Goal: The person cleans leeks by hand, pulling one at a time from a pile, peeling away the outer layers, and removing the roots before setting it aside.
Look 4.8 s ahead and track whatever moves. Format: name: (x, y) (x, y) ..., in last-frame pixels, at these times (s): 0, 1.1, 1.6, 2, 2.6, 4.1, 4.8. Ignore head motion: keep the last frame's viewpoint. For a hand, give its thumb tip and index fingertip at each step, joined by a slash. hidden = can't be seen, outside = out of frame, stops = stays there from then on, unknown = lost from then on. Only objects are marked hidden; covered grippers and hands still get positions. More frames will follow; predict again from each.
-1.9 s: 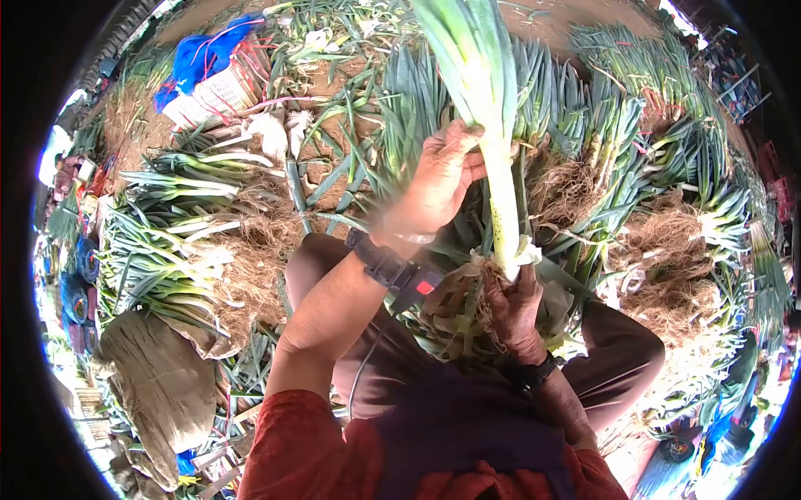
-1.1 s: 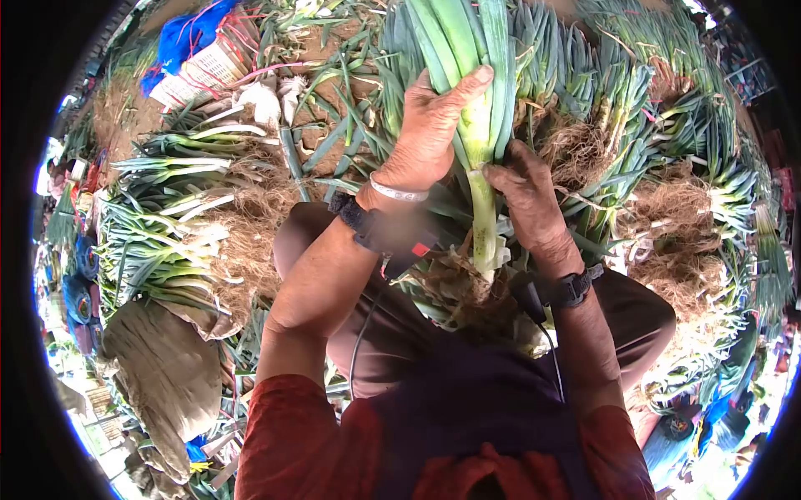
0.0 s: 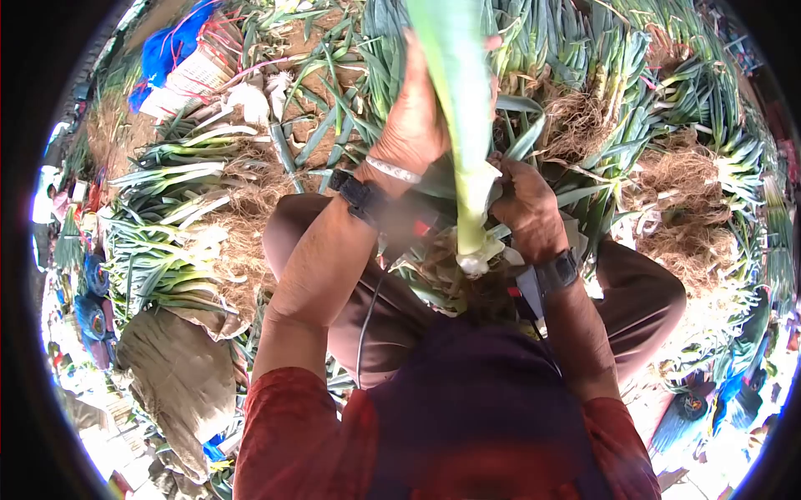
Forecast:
thick leek with green leaves: (467, 131) (466, 127) (459, 135) (460, 138) (459, 121) (301, 88) (380, 83)
left hand: (409, 35)/(488, 45) (454, 67)/(469, 68) (443, 67)/(466, 68) (434, 68)/(464, 69) (425, 57)/(480, 71) (194, 54)/(263, 24) (332, 24)/(361, 28)
right hand: (491, 170)/(486, 167) (485, 161)/(488, 149) (478, 166)/(488, 156) (486, 166)/(492, 153) (481, 190)/(482, 170) (421, 179)/(433, 159) (462, 168)/(475, 159)

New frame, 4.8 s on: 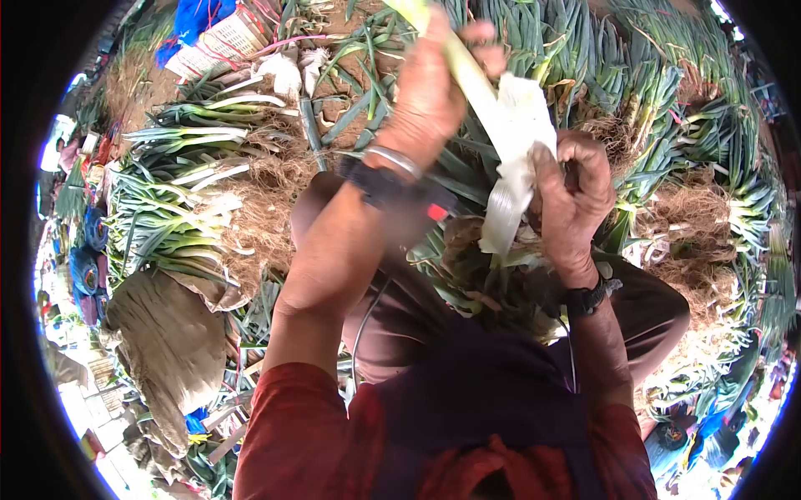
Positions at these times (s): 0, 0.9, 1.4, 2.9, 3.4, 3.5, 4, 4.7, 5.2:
thick leek with green leaves: (466, 72) (453, 96) (457, 102) (445, 125) (432, 110) (436, 112) (444, 125) (449, 138) (462, 143)
left hand: (427, 2)/(448, 15) (434, 24)/(432, 26) (440, 28)/(425, 17) (477, 43)/(477, 46) (425, 2)/outside (423, 2)/outside (445, 4)/(433, 15) (462, 4)/(451, 15) (500, 22)/(492, 37)
right hand: (528, 172)/(543, 166) (507, 229)/(513, 180) (502, 221)/(497, 211) (455, 242)/(470, 218) (511, 307)/(518, 300) (517, 271)/(520, 259) (478, 197)/(470, 171) (485, 196)/(473, 174) (482, 216)/(472, 197)

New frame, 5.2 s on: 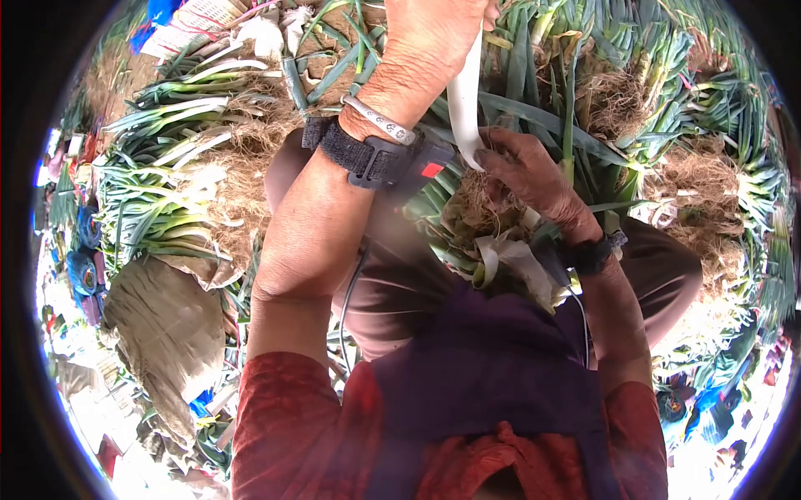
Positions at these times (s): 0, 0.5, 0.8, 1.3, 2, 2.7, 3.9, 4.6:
thick leek with green leaves: (464, 81) (475, 79) (463, 68) (458, 66) (466, 65) (445, 66) (402, 76) outside
right hand: (488, 169)/(476, 148) (492, 161)/(475, 141) (497, 165)/(478, 152) (489, 164)/(478, 150) (489, 162)/(476, 157) (488, 173)/(467, 169) (473, 224)/(481, 213) (515, 90)/(513, 78)

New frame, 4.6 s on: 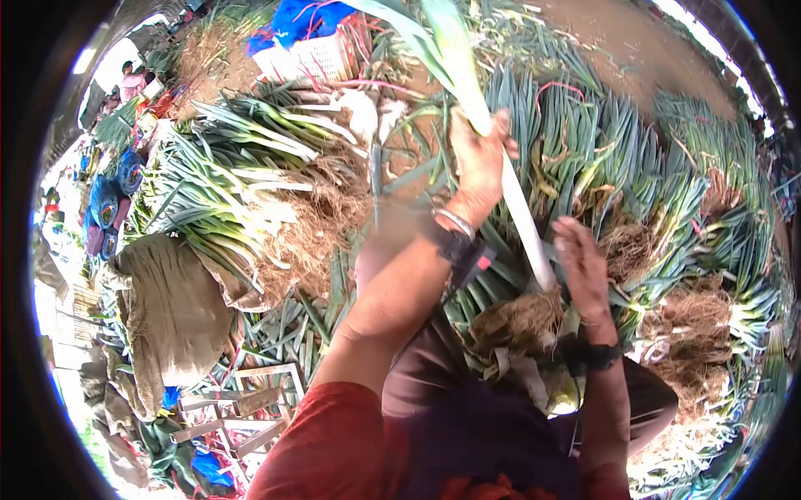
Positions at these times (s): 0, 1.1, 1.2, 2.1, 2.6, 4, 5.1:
thick leek with green leaves: (488, 135) (630, 215) (669, 248) hidden hidden hidden hidden
slender leek with green leaves: hidden hidden hidden (665, 210) (671, 200) (604, 190) (551, 235)
left hand: (498, 111)/(484, 113) (653, 233)/(648, 220) (680, 275)/(684, 254) (607, 262)/(613, 251) (589, 254)/(592, 248) (563, 310)/(555, 308) (567, 167)/(577, 179)
right hand: (560, 244)/(560, 235) (570, 325)/(564, 313) (593, 323)/(593, 316) (644, 229)/(648, 228) (656, 227)/(650, 231) (574, 319)/(575, 308) (547, 270)/(541, 260)

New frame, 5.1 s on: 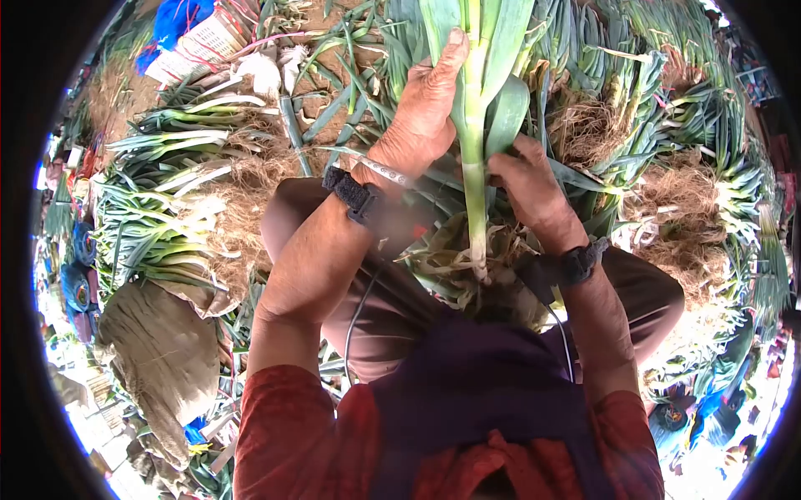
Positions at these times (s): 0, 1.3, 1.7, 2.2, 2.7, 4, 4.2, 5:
slender leek with green leaves: (472, 125) (448, 111) (387, 80) (408, 82) (431, 87) (469, 19) (407, 33) (399, 57)
left hand: (460, 33)/(486, 47) (424, 2)/outside outside outside outside (482, 15)/(479, 3) outside (340, 10)/(348, 17)
right hand: (485, 169)/(474, 158) (452, 261)/(449, 246) (488, 292)/(484, 276) (495, 187)/(506, 171) (511, 185)/(524, 171) (506, 133)/(510, 121) (468, 162)/(473, 139) (558, 131)/(551, 113)

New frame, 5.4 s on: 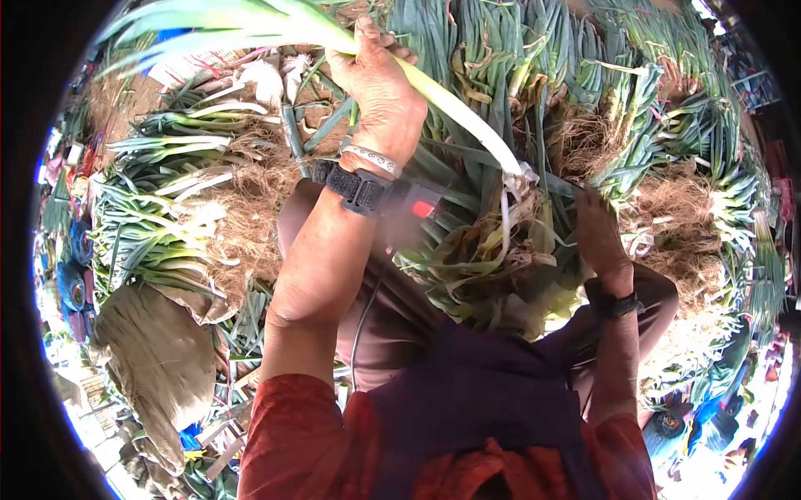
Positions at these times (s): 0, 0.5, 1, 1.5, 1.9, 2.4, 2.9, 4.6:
slender leek with green leaves: (407, 72) (427, 79) (467, 96) (431, 80) (430, 82) (437, 85) (437, 98) (331, 70)
left hand: (367, 21)/(357, 33) (423, 29)/(425, 48) outside/(477, 11) outside/(413, 2) outside/(366, 28) outside outside/(426, 5) (218, 31)/(270, 18)
right hand: (583, 214)/(577, 185) (477, 181)/(480, 173) (527, 215)/(501, 218) (501, 219)/(503, 203) (557, 185)/(551, 171) (514, 179)/(513, 169) (494, 229)/(493, 211) (579, 240)/(578, 236)

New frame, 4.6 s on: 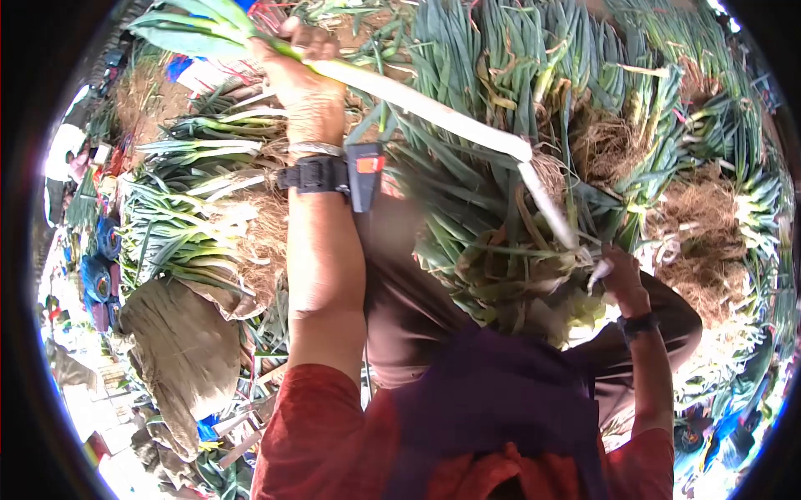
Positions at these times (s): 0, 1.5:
slender leek with green leaves: (357, 79) (439, 90)
left hand: (247, 42)/(296, 30) (358, 14)/(412, 26)
right hand: (602, 244)/(601, 240) (545, 180)/(546, 173)

